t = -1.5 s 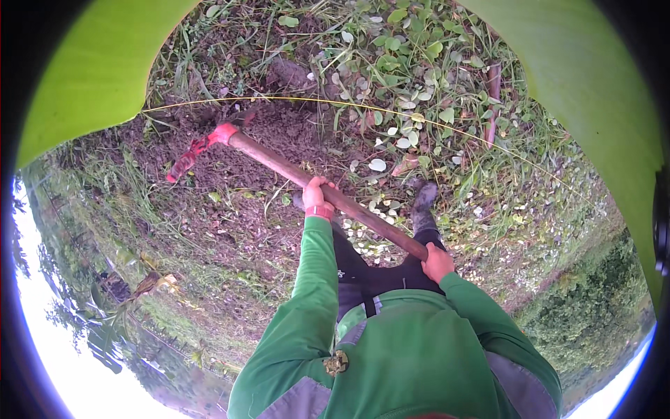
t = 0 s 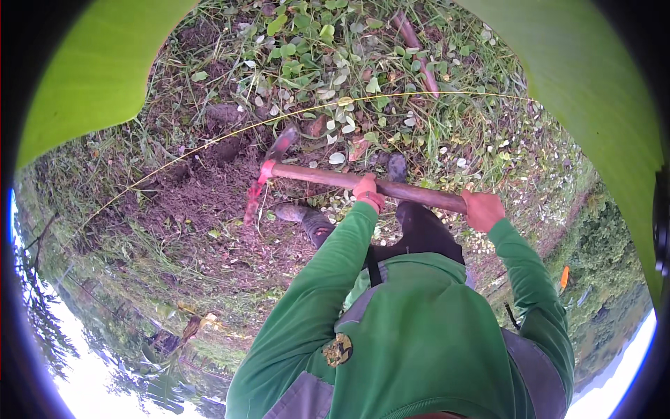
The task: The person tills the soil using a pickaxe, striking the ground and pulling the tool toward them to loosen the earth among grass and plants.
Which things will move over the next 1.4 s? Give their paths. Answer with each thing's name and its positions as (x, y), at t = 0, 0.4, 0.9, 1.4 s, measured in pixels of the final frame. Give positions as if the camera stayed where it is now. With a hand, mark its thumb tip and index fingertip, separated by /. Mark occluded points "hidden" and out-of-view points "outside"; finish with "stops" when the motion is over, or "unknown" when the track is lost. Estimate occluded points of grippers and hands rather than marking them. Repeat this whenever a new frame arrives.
red-headed pickaxe with wooden handle: (341, 180) (440, 184) (389, 176) (344, 184)
left hand: (371, 174)/(372, 180) (464, 194)/(462, 197) (391, 176)/(393, 180) (343, 200)/(331, 188)
right hand: (472, 216)/(470, 204) (526, 284)/(530, 273) (460, 255)/(463, 234) (328, 271)/(332, 253)

